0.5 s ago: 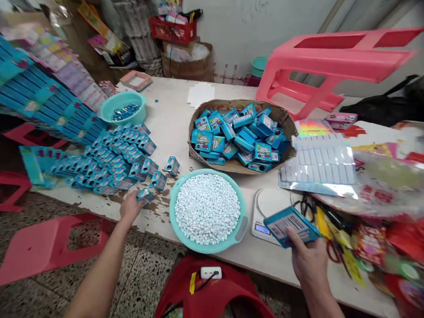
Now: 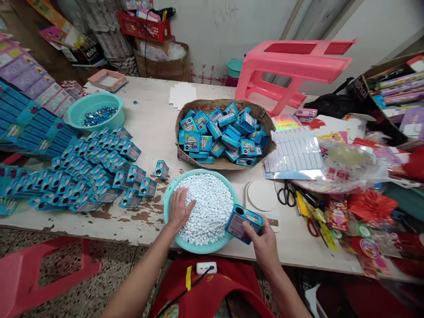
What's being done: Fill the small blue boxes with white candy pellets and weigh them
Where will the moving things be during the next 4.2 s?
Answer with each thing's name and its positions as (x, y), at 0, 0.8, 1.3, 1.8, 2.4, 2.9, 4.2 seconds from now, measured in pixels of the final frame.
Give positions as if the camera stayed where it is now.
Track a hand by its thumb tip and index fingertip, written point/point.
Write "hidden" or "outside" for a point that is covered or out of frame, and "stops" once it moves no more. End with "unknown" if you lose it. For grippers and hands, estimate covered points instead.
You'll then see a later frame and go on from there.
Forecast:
small blue candy box: (244, 224) (229, 211) (228, 211) (231, 210) (236, 211) (241, 208) (225, 209)
left hand: (194, 201)/(191, 190) (211, 181)/(210, 187) (216, 180)/(215, 189) (222, 179)/(220, 187) (221, 180)/(225, 188) (213, 172)/(215, 179) (211, 182)/(211, 186)
right hand: (245, 223)/(248, 217) (224, 215)/(227, 206) (219, 214)/(223, 204) (224, 214)/(228, 204) (226, 214)/(230, 204) (233, 214)/(239, 203) (217, 212)/(221, 202)

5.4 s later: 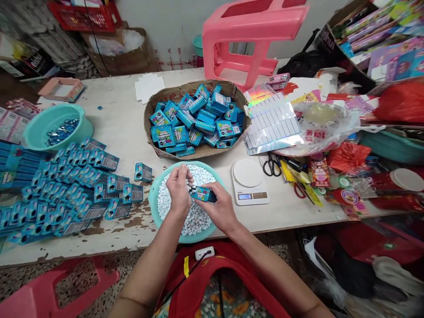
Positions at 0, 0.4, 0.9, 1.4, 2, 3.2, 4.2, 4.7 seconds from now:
small blue candy box: (203, 194) (201, 193) (217, 188) (254, 172) stops
small blue candy box: hidden hidden hidden (165, 128) (198, 164) (268, 184) (216, 198) (206, 197)
left hand: (182, 164)/(187, 172) (182, 166)/(189, 172) (185, 167)/(186, 171) (177, 144)/(169, 123) (190, 157)/(186, 151) (199, 189)/(200, 186) (183, 170)/(187, 176) (186, 169)/(189, 175)
right hand: (198, 198)/(202, 187) (197, 198)/(199, 188) (220, 194)/(226, 182) (256, 172)/(262, 167) (233, 175)/(245, 160) (292, 181)/(255, 165) (216, 195)/(217, 187) (199, 202)/(203, 193)

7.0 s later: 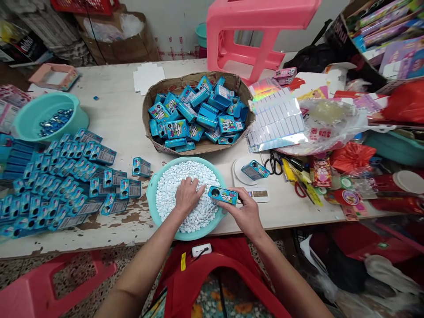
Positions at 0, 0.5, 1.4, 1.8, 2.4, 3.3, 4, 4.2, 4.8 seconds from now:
small blue candy box: (223, 195) (214, 198) (208, 194) (207, 195) (201, 193) (199, 190) (246, 205) (268, 203) (293, 201)
left hand: (203, 186)/(198, 183) (190, 175)/(188, 180) (189, 167)/(190, 177) (187, 164)/(188, 171) (179, 163)/(180, 168) (178, 157)/(181, 169) (201, 172)/(200, 173) (243, 162)/(239, 166) (261, 161)/(266, 164)
right hand: (221, 202)/(225, 192) (211, 204)/(216, 193) (200, 200)/(205, 189) (202, 198)/(205, 188) (194, 196)/(198, 186) (195, 197)/(200, 186) (242, 214)/(248, 201) (266, 208)/(271, 200) (291, 203)/(295, 199)

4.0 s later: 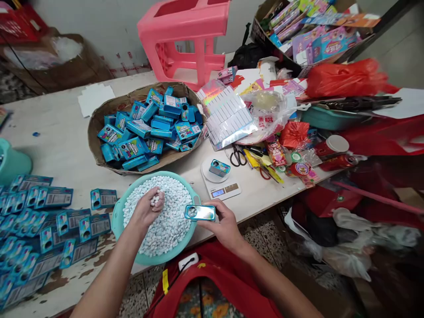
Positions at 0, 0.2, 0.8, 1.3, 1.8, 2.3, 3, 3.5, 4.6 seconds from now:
small blue candy box: (201, 213) (223, 203) (246, 195) (251, 197) (249, 208) (254, 206) (246, 207) (243, 210) (252, 203)
left hand: (160, 189)/(159, 191) (196, 169)/(194, 174) (217, 162)/(223, 163) (213, 159)/(210, 157) (202, 181)/(202, 182) (217, 162)/(221, 162) (166, 199)/(163, 197) (160, 197)/(158, 196) (218, 162)/(222, 160)
right hand: (198, 223)/(203, 208) (222, 209)/(227, 199) (247, 194)/(251, 189) (251, 199)/(256, 192) (248, 211)/(253, 204) (255, 208)/(259, 200) (245, 210)/(250, 202) (241, 213)/(246, 205) (252, 203)/(256, 197)

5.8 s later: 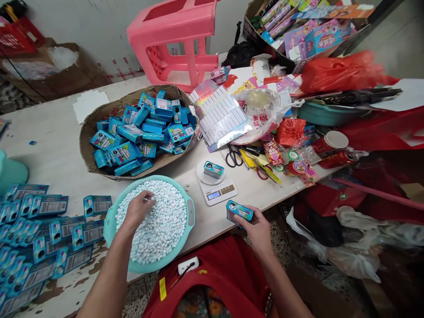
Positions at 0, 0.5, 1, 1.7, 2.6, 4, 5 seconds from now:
small blue candy box: (213, 170) (213, 170) (217, 171) (75, 203) (74, 207) stops
small blue candy box: (240, 212) (246, 208) (244, 206) (215, 200) (213, 170) (186, 196) (158, 219)
left hand: (155, 199)/(154, 198) (202, 168)/(205, 167) (212, 176)/(214, 169) (82, 202)/(70, 206) (161, 198)/(161, 200) (117, 189)/(126, 200) (81, 205)/(96, 204)
right hand: (237, 215)/(243, 207) (244, 209)/(249, 202) (239, 207)/(245, 200) (209, 206)/(216, 195) (241, 197)/(249, 192) (176, 202)/(180, 188) (147, 230)/(150, 211)

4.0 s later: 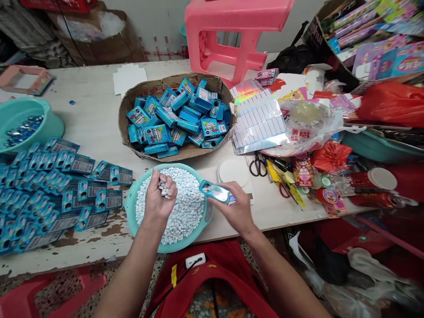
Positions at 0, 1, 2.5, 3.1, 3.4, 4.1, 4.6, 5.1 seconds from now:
small blue candy box: (216, 193) (190, 208) (238, 177) stops
small blue candy box: (156, 134) (156, 134) (209, 214) (206, 220) (193, 216) (185, 204) (195, 202) (191, 204)
left hand: (159, 168)/(164, 182) (135, 177)/(144, 179) (171, 191)/(168, 183) (177, 191)/(174, 193) (160, 184)/(166, 188) (158, 184)/(160, 190) (154, 181)/(158, 188) (159, 184)/(162, 185)
right hand: (211, 197)/(217, 185) (184, 217)/(189, 199) (211, 223)/(213, 207) (205, 230)/(207, 216) (190, 216)/(191, 202) (173, 226)/(175, 207) (183, 218)/(187, 205) (177, 218)/(179, 206)

